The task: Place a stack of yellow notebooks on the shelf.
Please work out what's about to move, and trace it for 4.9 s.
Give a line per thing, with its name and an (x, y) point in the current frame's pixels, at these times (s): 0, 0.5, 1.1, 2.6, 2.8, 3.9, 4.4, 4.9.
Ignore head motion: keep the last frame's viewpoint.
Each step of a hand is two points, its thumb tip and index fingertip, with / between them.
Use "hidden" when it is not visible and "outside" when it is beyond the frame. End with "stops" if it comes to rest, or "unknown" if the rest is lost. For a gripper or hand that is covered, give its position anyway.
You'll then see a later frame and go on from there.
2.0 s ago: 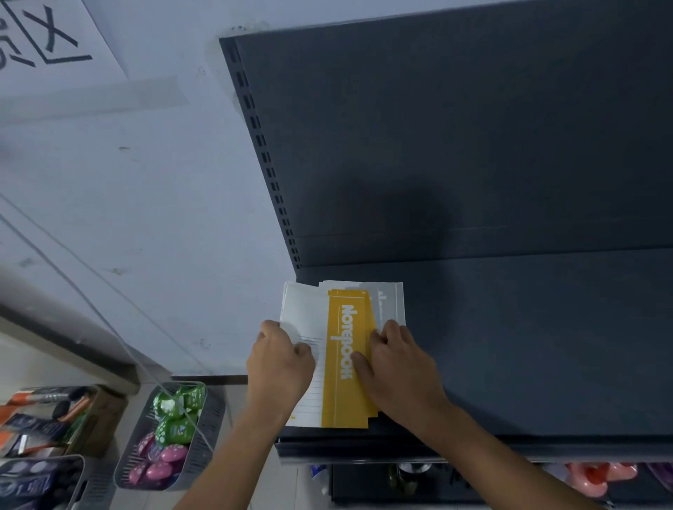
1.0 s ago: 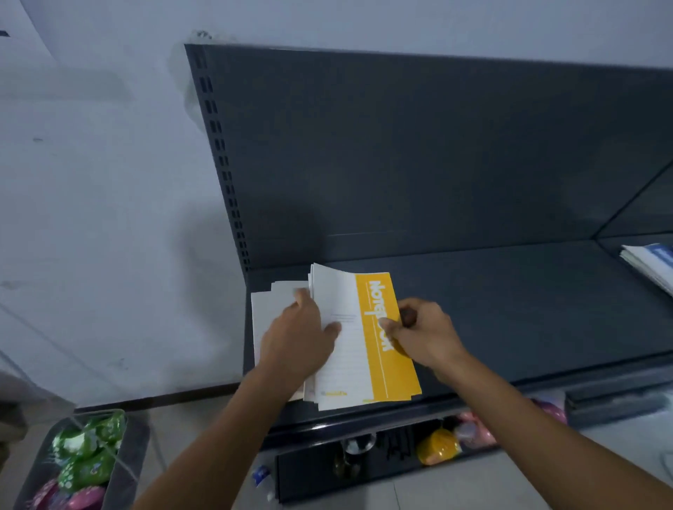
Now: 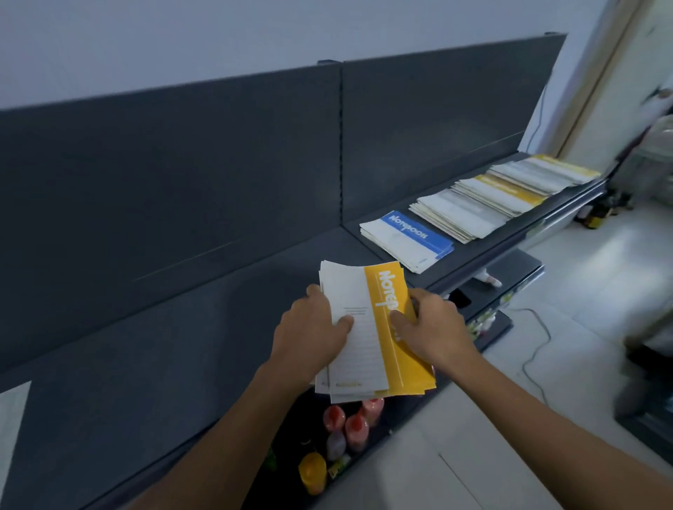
stack of yellow notebooks: (370, 331) (453, 264) (555, 228) (624, 156) (611, 146) (596, 146) (608, 138) (589, 135)
left hand: (350, 312)/(323, 298) (434, 252)/(411, 238) (531, 216)/(512, 205) (594, 159)/(578, 156) (579, 155)/(568, 151) (557, 163)/(545, 161) (545, 152)/(531, 152) (516, 192)/(503, 195)
right hand: (392, 308)/(398, 306) (472, 258)/(477, 257) (567, 225)/(576, 226) (618, 158)/(617, 155) (597, 154)/(594, 154) (568, 155)/(562, 153) (556, 144)/(548, 141) (522, 180)/(509, 181)

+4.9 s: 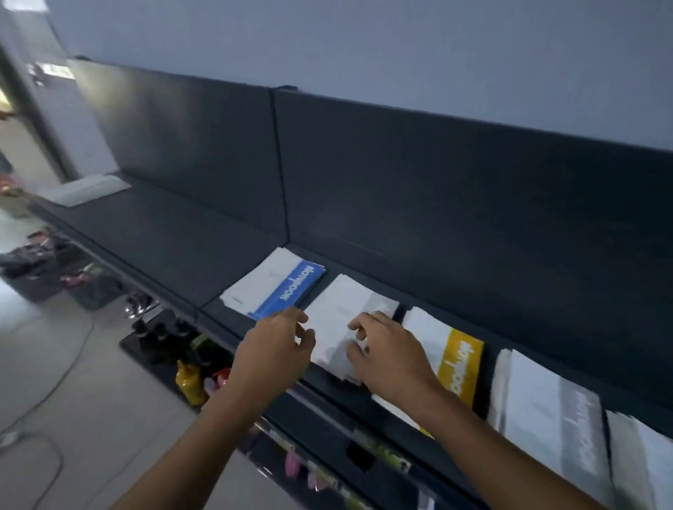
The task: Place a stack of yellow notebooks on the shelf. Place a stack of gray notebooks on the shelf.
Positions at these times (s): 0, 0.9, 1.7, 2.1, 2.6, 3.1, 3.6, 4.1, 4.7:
left hand: (311, 326)/(308, 318) (38, 264)/(39, 264) outside outside (42, 175)/(49, 175) (78, 182)/(82, 176) (81, 175)/(81, 177) (75, 173)/(74, 176) (74, 174)/(71, 177)
right hand: (350, 333)/(348, 321) (67, 255)/(72, 252) (17, 209)/(23, 206) (30, 198)/(41, 195) (76, 186)/(90, 185) (92, 185)/(97, 185) (93, 186)/(94, 184) (92, 184)/(103, 185) (86, 192)/(91, 194)

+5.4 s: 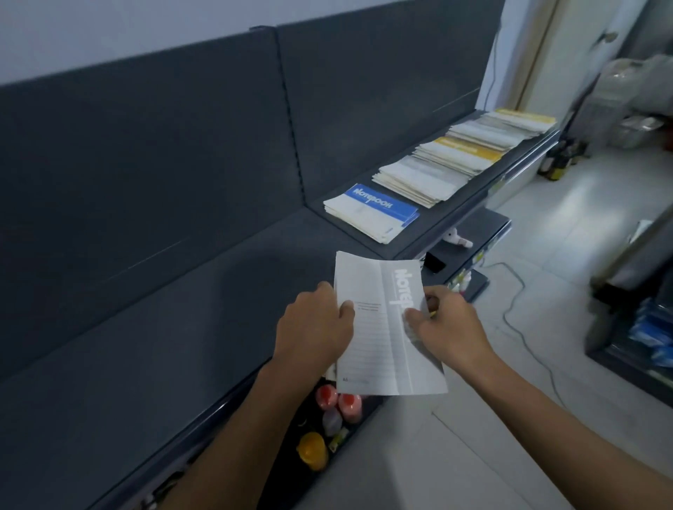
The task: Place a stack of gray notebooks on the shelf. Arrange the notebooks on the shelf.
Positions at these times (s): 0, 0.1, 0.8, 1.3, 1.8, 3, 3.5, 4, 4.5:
stack of gray notebooks: (385, 326) (404, 312) (460, 222) (500, 197) (466, 178) (425, 178) stops
stack of blue notebooks: (370, 212) (370, 212) (370, 212) (370, 212) (370, 212) (370, 212) (370, 212) (375, 212) (367, 167)
left hand: (347, 296)/(333, 303) (370, 282)/(356, 289) (437, 194)/(423, 199) (479, 172)/(469, 179) (445, 166)/(439, 174) (407, 174)/(401, 183) (367, 207)/(360, 214) (355, 209)/(349, 219) (351, 180)/(350, 169)
right hand: (408, 310)/(413, 297) (428, 299)/(434, 285) (481, 210)/(488, 197) (524, 182)/(524, 173) (479, 161)/(470, 149) (432, 159)/(427, 156) (402, 180)/(392, 177) (380, 196)/(380, 195) (380, 164)/(377, 151)

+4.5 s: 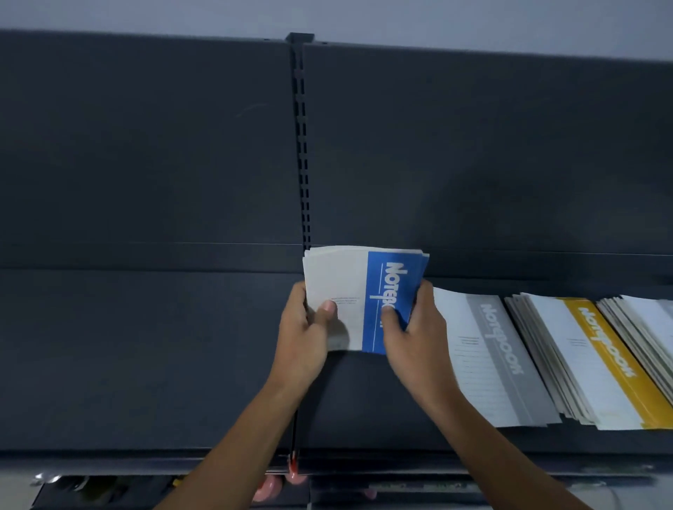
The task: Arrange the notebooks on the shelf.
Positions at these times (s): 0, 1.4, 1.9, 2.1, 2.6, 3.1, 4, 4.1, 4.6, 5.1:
stack of gray notebooks: (489, 358) (489, 358) (481, 359) (484, 358) (492, 351) (515, 329) (469, 358) (470, 357) (468, 360) (455, 358)
stack of blue notebooks: (363, 300) (353, 356) (347, 355) stops
left hand: (329, 302)/(333, 288) (334, 323)/(313, 304) (468, 342)/(431, 323) (473, 347)/(426, 326) (481, 347)/(461, 318) (515, 355)/(473, 294) (455, 336)/(439, 349) (453, 336)/(433, 347) (456, 339)/(421, 341) (562, 316)/(522, 300)
right hand: (391, 305)/(397, 286) (381, 331)/(392, 321) (503, 342)/(509, 323) (506, 350)/(515, 340) (517, 343)/(510, 319) (526, 348)/(554, 303) (486, 350)/(505, 358) (484, 348)/(508, 353) (487, 346)/(513, 355) (597, 332)/(606, 321)

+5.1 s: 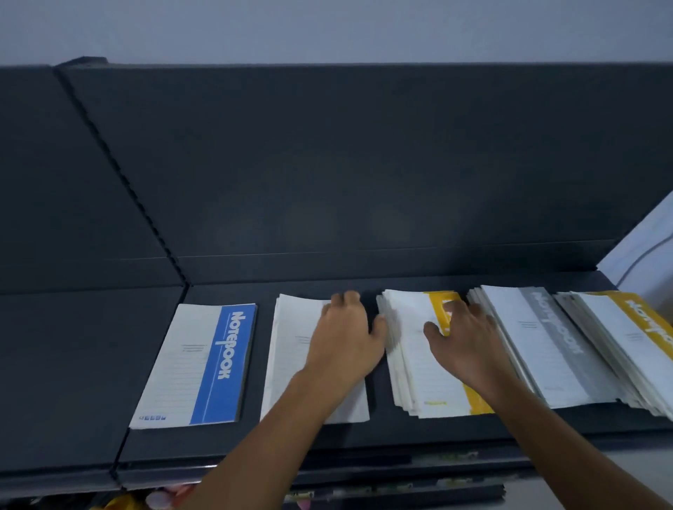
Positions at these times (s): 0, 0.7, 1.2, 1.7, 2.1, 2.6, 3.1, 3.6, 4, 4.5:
stack of yellow notebooks: (433, 352) (444, 348) (460, 318) (466, 322) (460, 321) (436, 354) (434, 357) (424, 356) stops
stack of gray notebooks: (545, 345) (545, 345) (545, 345) (545, 345) (545, 345) (545, 345) (545, 345) (545, 345) (526, 349) (528, 345)
left hand: (381, 310)/(357, 296) (432, 333)/(410, 329) (440, 335)/(425, 303) (463, 335)/(417, 286) (436, 325)/(421, 302) (415, 330)/(386, 334) (414, 331)/(383, 330) (506, 313)/(470, 292) (527, 321)/(485, 314) (530, 327)/(489, 320)
right hand: (430, 323)/(448, 311) (461, 343)/(470, 334) (476, 326)/(493, 297) (470, 338)/(493, 296) (477, 333)/(483, 312) (458, 346)/(463, 355) (452, 342)/(471, 354) (555, 316)/(565, 303) (559, 333)/(567, 329) (566, 339)/(575, 326)

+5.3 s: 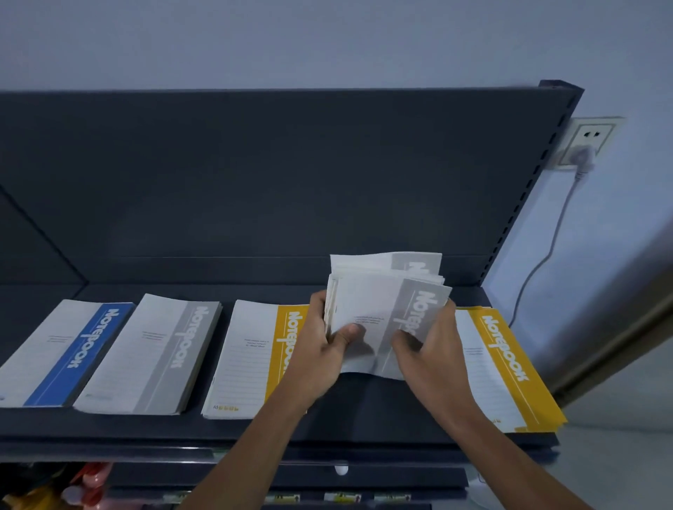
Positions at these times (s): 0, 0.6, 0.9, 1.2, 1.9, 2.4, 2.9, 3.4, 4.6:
stack of yellow notebooks: (500, 368) (500, 368) (500, 368) (500, 368) (500, 368) (483, 370) (484, 370) (489, 331) (480, 328)
stack of gray notebooks: (384, 318) (379, 331) (380, 332) (383, 335) (376, 359) (365, 359) stops
left hand: (360, 324)/(344, 293) (365, 338)/(344, 303) (360, 335)/(336, 309) (369, 323)/(339, 310) (365, 337)/(333, 325) (466, 339)/(438, 317) (483, 359)/(443, 334) (490, 332)/(471, 311) (466, 320)/(451, 305)
right hand: (397, 332)/(423, 301) (387, 345)/(407, 320) (395, 348)/(409, 333) (402, 335)/(414, 316) (390, 344)/(405, 344) (499, 338)/(512, 320) (515, 362)/(512, 367) (531, 339)/(535, 332) (518, 332)/(525, 306)

